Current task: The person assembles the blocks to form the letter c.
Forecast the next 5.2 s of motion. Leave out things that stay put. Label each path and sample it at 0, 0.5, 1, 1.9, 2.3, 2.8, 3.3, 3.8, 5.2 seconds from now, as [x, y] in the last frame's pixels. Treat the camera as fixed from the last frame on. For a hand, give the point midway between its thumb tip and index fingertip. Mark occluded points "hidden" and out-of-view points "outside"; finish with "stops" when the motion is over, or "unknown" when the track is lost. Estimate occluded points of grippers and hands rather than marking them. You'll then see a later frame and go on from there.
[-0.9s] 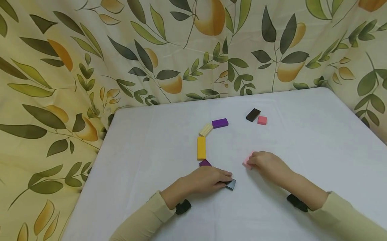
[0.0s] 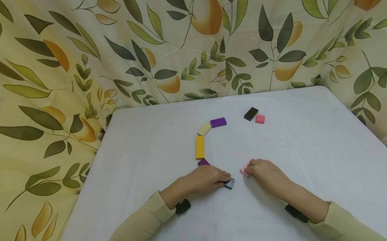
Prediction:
light pink rectangular block: [247, 169] [246, 172] [245, 176] [244, 179] [244, 181] [243, 183] [243, 184] [243, 184] [246, 185]
right hand: [255, 175] [256, 178] [253, 181] [252, 185] [251, 186] [250, 188] [250, 188] [249, 189] [247, 163]

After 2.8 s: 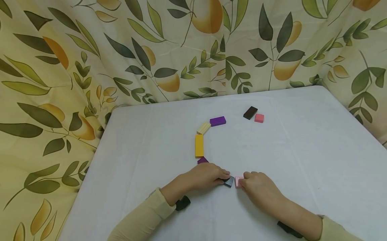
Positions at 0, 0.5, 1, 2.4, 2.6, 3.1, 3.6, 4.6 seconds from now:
left hand: [234, 180] [233, 180] [233, 180] [234, 163] [231, 151] [227, 135] [221, 121] [223, 123]
right hand: [249, 186] [249, 186] [248, 187] [247, 161] [248, 152] [253, 132] [259, 120] [258, 116]

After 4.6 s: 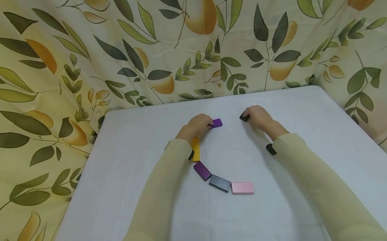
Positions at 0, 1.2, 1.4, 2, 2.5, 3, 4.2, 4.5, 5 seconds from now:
dark brown rectangular block: [246, 115] [233, 122] [232, 122] [230, 123] [229, 123] stops
right hand: [254, 118] [241, 124] [240, 124] [239, 125] [238, 125] [236, 125] stops

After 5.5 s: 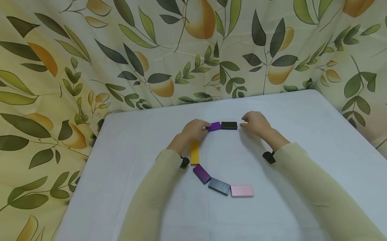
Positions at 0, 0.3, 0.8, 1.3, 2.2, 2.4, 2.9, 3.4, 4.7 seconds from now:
small pink square block: [255, 122] [255, 122] [255, 122] [255, 123] [258, 129] [259, 133] [260, 141] [260, 152] [260, 177]
left hand: [216, 128] [218, 134] [239, 159] [250, 186] [250, 192] stops
right hand: [249, 122] [262, 121] [263, 123] [262, 124] [266, 131] [266, 135] [268, 144] [269, 156] [270, 182]

